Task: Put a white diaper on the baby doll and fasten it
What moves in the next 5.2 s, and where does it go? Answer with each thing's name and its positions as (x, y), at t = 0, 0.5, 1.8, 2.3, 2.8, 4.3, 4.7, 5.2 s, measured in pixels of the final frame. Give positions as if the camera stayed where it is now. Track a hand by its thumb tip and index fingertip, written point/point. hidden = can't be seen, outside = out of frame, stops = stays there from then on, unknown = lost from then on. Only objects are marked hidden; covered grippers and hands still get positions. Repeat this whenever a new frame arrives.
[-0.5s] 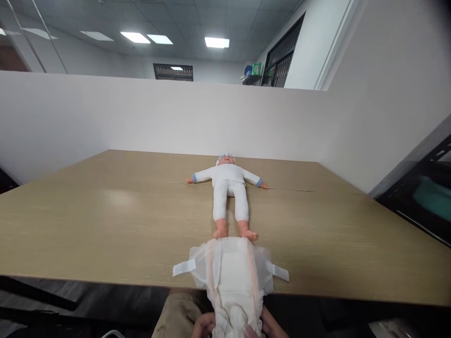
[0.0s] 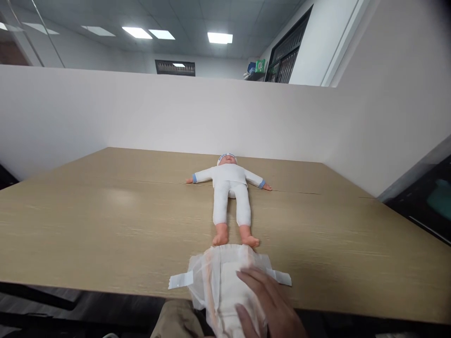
baby doll in white outfit: (230, 184) (230, 184) (229, 178) (225, 169) (227, 170) (226, 182) stops
white diaper: (233, 305) (231, 318) (232, 258) hidden hidden (227, 205) stops
right hand: (245, 301)/(239, 276) (219, 292)/(214, 259) (215, 229)/(215, 212) unknown

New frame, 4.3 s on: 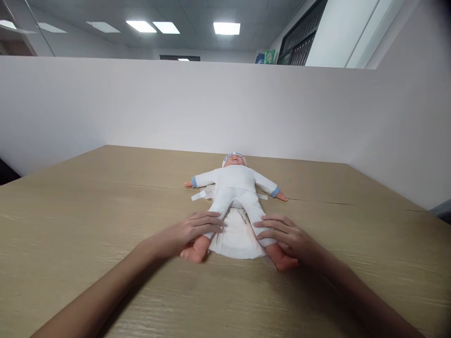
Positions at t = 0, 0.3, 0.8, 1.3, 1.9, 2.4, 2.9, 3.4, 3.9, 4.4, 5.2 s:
baby doll in white outfit: (235, 191) (236, 191) (237, 206) stops
white diaper: (236, 221) (236, 221) (236, 221) (236, 225) (239, 214) (235, 192) (238, 214) (236, 216) stops
left hand: (199, 246)/(225, 235) (203, 245)/(226, 236) (208, 238)/(226, 235) (218, 256)/(225, 236) (225, 207)/(223, 210) (227, 170)/(227, 173) (229, 186)/(227, 194) (223, 173)/(223, 179) (267, 212)/(260, 199) (268, 215)/(258, 197) (260, 215)/(256, 196)
right hand: (273, 237)/(260, 240) (275, 238)/(259, 237) (265, 256)/(256, 232) (261, 247)/(247, 233) (263, 213)/(257, 213) (250, 174)/(245, 179) unknown

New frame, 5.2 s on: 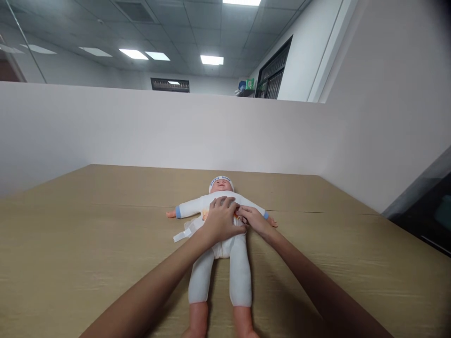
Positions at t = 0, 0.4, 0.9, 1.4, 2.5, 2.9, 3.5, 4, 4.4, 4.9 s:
left hand: (244, 228)/(240, 211) (246, 230)/(242, 209) (205, 216)/(205, 209) (192, 230)/(185, 233) (207, 212)/(206, 211) (203, 212)/(204, 210) (219, 260)/(217, 267) (222, 254)/(208, 258) (218, 253)/(213, 254) (218, 253)/(212, 248)
right hand: (235, 208)/(242, 218) (244, 227)/(238, 218) (242, 234)/(235, 215) (217, 216)/(221, 213) (214, 210)/(220, 219) (219, 207)/(222, 208) (226, 263)/(226, 269) (231, 254)/(234, 261) (231, 262)/(227, 259) (229, 258)/(231, 252)

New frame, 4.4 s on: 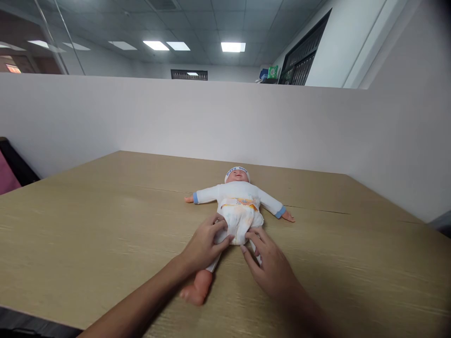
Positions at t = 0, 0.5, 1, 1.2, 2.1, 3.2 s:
left hand: (233, 237)/(228, 238) (233, 236)/(227, 232) (231, 233)/(219, 220) (233, 234)/(225, 228) (230, 224)/(228, 228) (231, 226)/(224, 233)
right hand: (245, 247)/(241, 244) (244, 243)/(245, 238) (250, 234)/(256, 234) (250, 235)/(252, 237) (249, 233)/(250, 239) (247, 232)/(250, 239)

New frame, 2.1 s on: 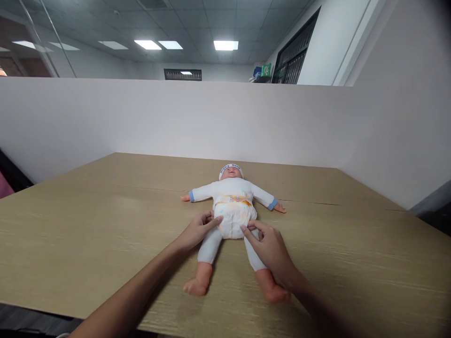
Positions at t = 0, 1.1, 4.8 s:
baby doll in white outfit: (233, 204) (233, 204) outside
white diaper: (233, 216) (233, 216) outside
left hand: (224, 218)/(223, 222) (225, 220)/(220, 227) outside

